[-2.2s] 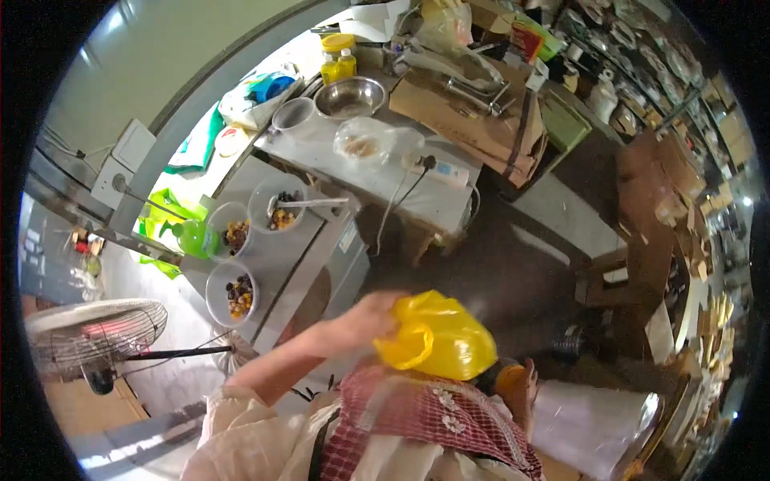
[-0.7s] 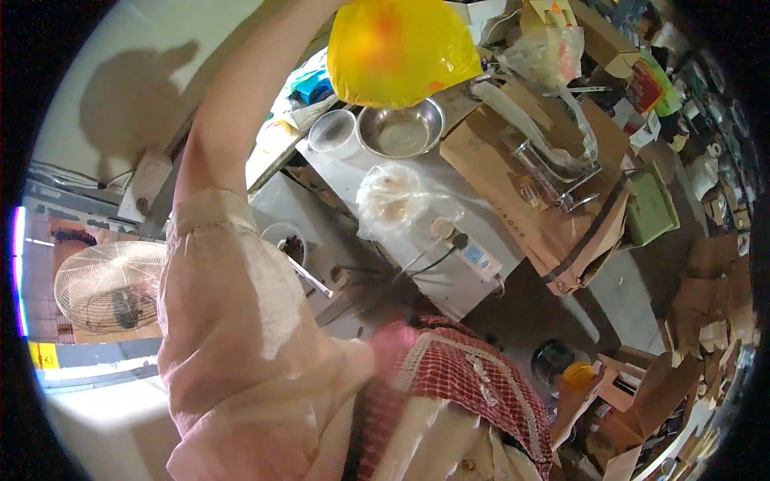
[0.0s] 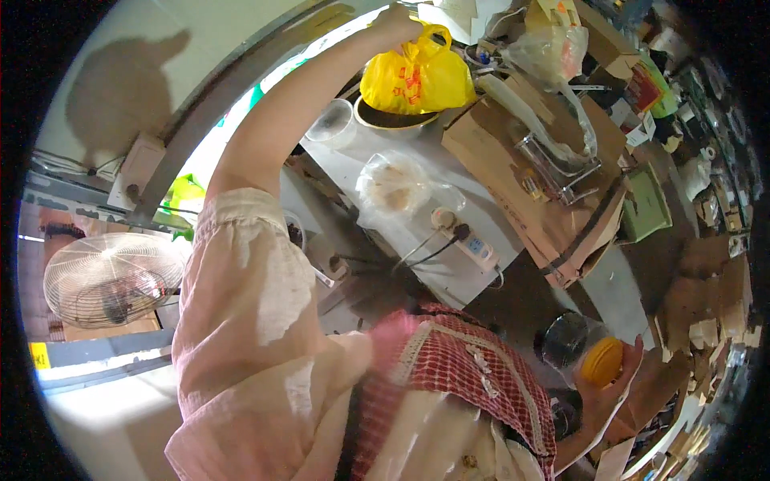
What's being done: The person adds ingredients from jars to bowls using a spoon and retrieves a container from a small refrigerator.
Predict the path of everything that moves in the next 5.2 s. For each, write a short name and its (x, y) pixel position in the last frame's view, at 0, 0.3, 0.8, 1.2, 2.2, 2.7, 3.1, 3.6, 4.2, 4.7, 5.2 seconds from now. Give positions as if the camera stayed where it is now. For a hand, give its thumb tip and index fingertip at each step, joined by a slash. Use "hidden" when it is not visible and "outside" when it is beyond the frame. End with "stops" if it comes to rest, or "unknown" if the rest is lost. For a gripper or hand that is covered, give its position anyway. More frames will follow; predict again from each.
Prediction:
yellow plastic bag: (416, 77) (424, 96) (342, 122) stops
clear jar of black jelly: (570, 345) (583, 335) (505, 323) (401, 270) (271, 202) (273, 195) (269, 199) (265, 187) (264, 186) (258, 182) (230, 189)
orange jar lid with handle: (600, 362) (616, 345) (552, 300) (373, 237) (242, 169) (216, 185) (221, 183) (225, 138) (382, 188) (354, 195) (354, 195)
left hand: (416, 30)/(398, 12) (415, 46)/(406, 37) (375, 144)/(363, 115) (173, 288)/(155, 272) (290, 201)/(243, 164) (281, 203)/(240, 162) (277, 203)/(235, 162) (275, 201)/(237, 161) (274, 203)/(235, 162) (272, 196)/(230, 160) (181, 189)/(209, 175)
right hand: (578, 383)/(631, 337) (599, 360)/(652, 312) (542, 336)/(574, 257) (373, 238)/(348, 80) (249, 185)/(259, 139) (224, 187)/(204, 164) (252, 185)/(213, 163) (269, 151)/(229, 120) (378, 196)/(391, 161) (265, 221)/(266, 137) (248, 235)/(246, 126)

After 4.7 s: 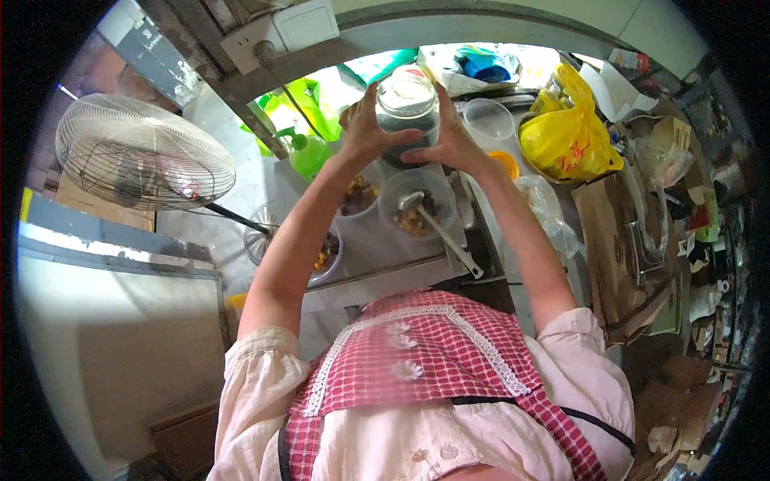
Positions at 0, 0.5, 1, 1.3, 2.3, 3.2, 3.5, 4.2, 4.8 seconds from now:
clear jar of black jelly: (408, 118) (438, 116) (431, 212) (375, 216) (355, 237) (341, 218) (347, 222) (362, 251) (373, 240)
long metal spoon: (440, 232) (440, 232) hidden hidden (478, 225) (502, 176) (492, 214) (392, 245) (438, 221)
left hand: (416, 136)/(376, 84) (348, 86)/(362, 87) (314, 170)/(397, 155) (284, 210)/(337, 178) (255, 236)/(300, 198) (261, 230)/(292, 198) (268, 226)/(311, 196) (281, 241)/(331, 217) (290, 239)/(332, 214)
right hand: (406, 158)/(438, 83) (437, 166)/(481, 74) (504, 296)/(518, 108) (469, 284)/(486, 167) (482, 237)/(474, 217) (586, 216)/(561, 200) (635, 254)/(584, 230) (435, 276)/(421, 265) (461, 194)/(447, 210)

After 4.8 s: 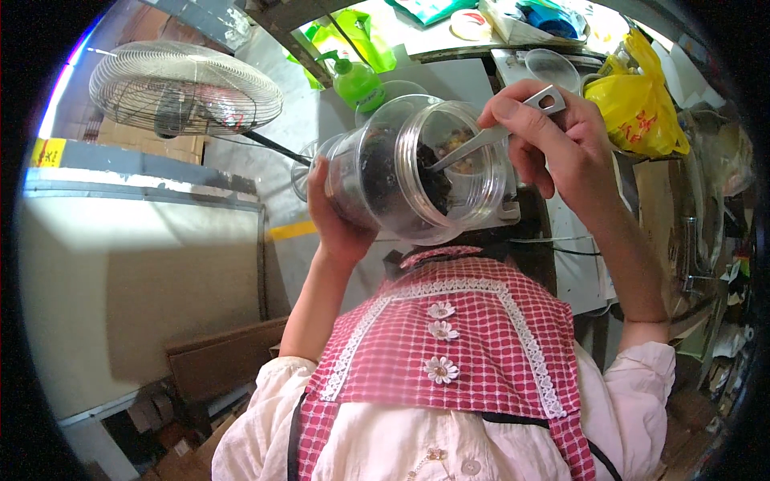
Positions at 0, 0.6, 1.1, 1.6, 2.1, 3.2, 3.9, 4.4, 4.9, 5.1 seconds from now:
clear jar of black jelly: (409, 171) (406, 158) (387, 136) (388, 124) (359, 119) (370, 142) (370, 144) (370, 141) (339, 120) (334, 112)
long metal spoon: (479, 143) (476, 122) (493, 80) (540, 67) (519, 118) (458, 99) (442, 111) (439, 107) (425, 44) (421, 29)
left hand: (314, 159)/(367, 139) (319, 159)/(371, 142) (306, 147)/(354, 127) (306, 132)/(354, 116) (278, 137)/(321, 117) (276, 150)/(325, 129) (276, 147)/(331, 127) (277, 153)/(332, 131) (257, 144)/(305, 118) (254, 137)/(297, 111)
right hand: (506, 107)/(491, 130) (527, 80)/(505, 100) (556, 37)/(536, 51) (628, 43)/(603, 45) (564, 106)/(549, 110) (567, 126)/(533, 99) (487, 64)/(467, 91) (490, 41)/(468, 67) outside/(461, 5) outside

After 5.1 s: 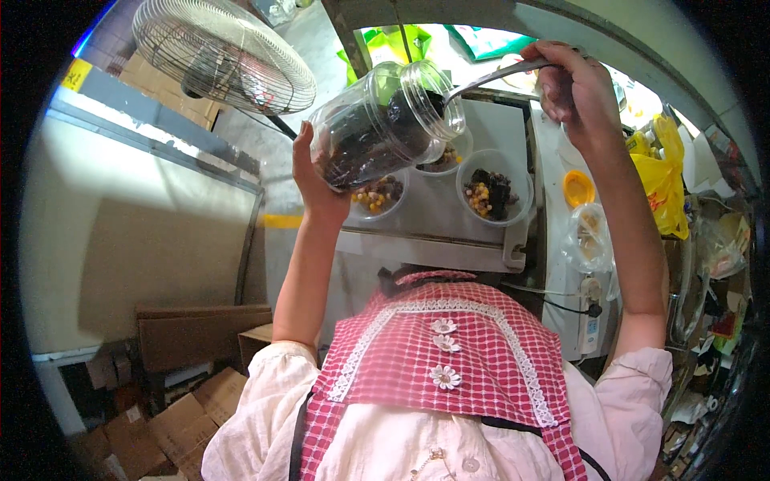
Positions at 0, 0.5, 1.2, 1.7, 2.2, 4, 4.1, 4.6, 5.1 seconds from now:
clear jar of black jelly: (379, 126) (342, 125) (335, 148) (339, 161) (339, 175) (299, 186) (303, 183) (311, 180) (325, 181)
long metal spoon: (487, 79) (493, 76) (492, 122) (427, 131) (408, 154) (408, 173) (424, 156) (347, 149) (392, 156)
left hand: (299, 128)/(342, 114) (273, 132)/(310, 119) (260, 161)/(298, 139) (261, 173)/(305, 149) (258, 185)/(303, 157) (235, 206)/(257, 179) (237, 204)/(262, 177) (238, 197)/(274, 166) (248, 196)/(286, 170)
right hand: (546, 45)/(524, 55) (556, 45)/(538, 55) (532, 124)/(519, 121) (510, 138)/(482, 124) (449, 127)/(432, 138) (443, 194)/(433, 178) (467, 154)/(457, 149) (405, 162)/(381, 151) (427, 113)/(414, 131)

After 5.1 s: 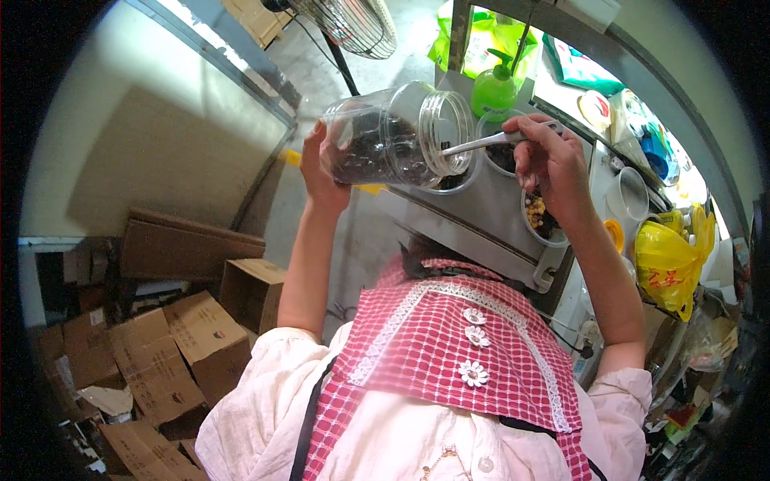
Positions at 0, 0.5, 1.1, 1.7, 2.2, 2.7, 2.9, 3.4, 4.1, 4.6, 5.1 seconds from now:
clear jar of black jelly: (392, 137) (382, 131) (350, 129) (375, 125) (426, 122) (441, 129) (424, 116) (395, 111) (429, 94) (418, 105) (414, 106)
long metal spoon: (481, 142) (489, 111) (485, 147) (544, 126) (520, 135) (544, 135) (560, 113) (528, 95) (593, 108) (587, 150) (617, 187)
left hand: (311, 122)/(353, 112) (307, 124)/(345, 112) (281, 131)/(313, 114) (302, 118)/(342, 106) (339, 97)/(386, 96) (360, 99)/(403, 99) (341, 91)/(393, 91) (318, 97)/(367, 91) (357, 76)/(402, 78) (342, 86)/(391, 85) (342, 89)/(383, 90)
right hand: (530, 120)/(509, 129) (552, 90)/(531, 99) (522, 169)/(512, 159) (619, 139)/(591, 131) (554, 150)/(536, 142) (588, 121)/(563, 125) (593, 99)/(567, 102) (582, 76)/(558, 79) (657, 124)/(640, 117) (616, 152)/(600, 149) (647, 200)/(635, 194)

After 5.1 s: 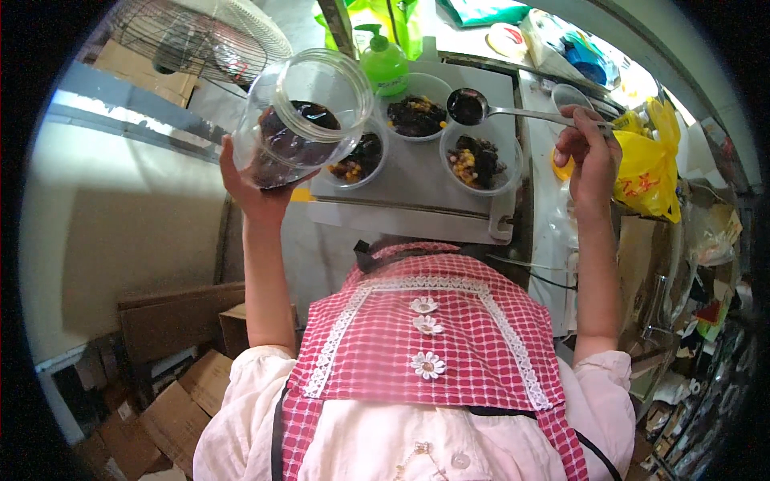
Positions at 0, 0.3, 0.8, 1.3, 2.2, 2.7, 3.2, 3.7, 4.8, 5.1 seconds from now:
clear jar of black jelly: (301, 120) (298, 117) (305, 130) (317, 150) (373, 153) (393, 140) (412, 140) (463, 134) (537, 119) (519, 104)
orange jar lid with handle: (561, 165) (561, 165) (561, 165) (561, 165) (561, 165) (556, 165) (551, 135) (537, 110) (620, 139) (594, 134)
long metal spoon: (520, 113) (520, 152) (517, 156) (492, 156) (506, 206) (506, 206) (506, 206) (506, 206) (506, 206) hidden
left hand: (224, 140)/(272, 117) (223, 138)/(271, 114) (220, 145)/(275, 112) (235, 163)/(283, 132) (308, 137)/(360, 120) (321, 133)/(398, 116) (332, 140)/(399, 116) (384, 109)/(458, 114) (494, 61)/(527, 97) (489, 48)/(508, 70)
right hand: (580, 113)/(564, 112) (562, 195)/(552, 174) (568, 194)/(557, 179) (547, 201)/(540, 186) (533, 232)/(534, 186) (545, 175)/(560, 135) (537, 140)/(557, 108) (542, 194)/(596, 76) (605, 191)/(630, 101) (580, 183)/(608, 109)

